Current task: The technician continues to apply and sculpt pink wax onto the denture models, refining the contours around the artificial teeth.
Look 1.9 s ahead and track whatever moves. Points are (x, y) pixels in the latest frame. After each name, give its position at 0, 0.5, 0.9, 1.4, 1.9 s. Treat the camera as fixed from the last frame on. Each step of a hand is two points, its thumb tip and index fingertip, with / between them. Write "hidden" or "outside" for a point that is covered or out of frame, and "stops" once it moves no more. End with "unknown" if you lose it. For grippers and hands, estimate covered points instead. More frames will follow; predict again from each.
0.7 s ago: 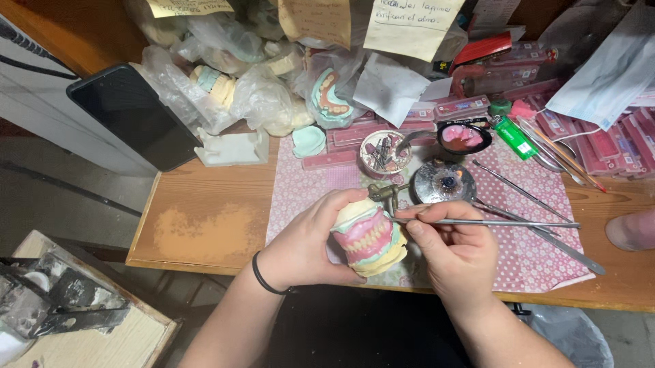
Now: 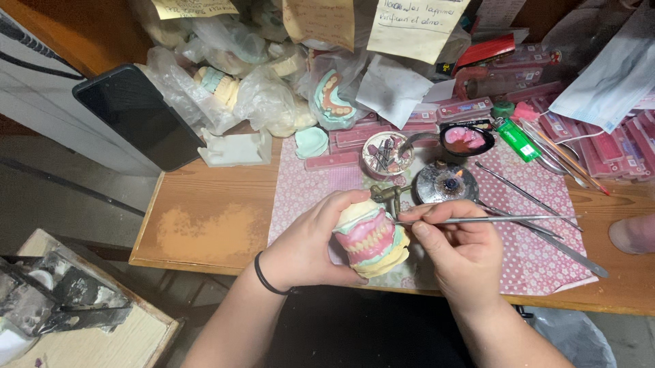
right hand: (418, 226)/(432, 220) (414, 226)/(423, 225) (414, 223)/(422, 221) (411, 228)/(422, 225) (410, 233)/(421, 229)

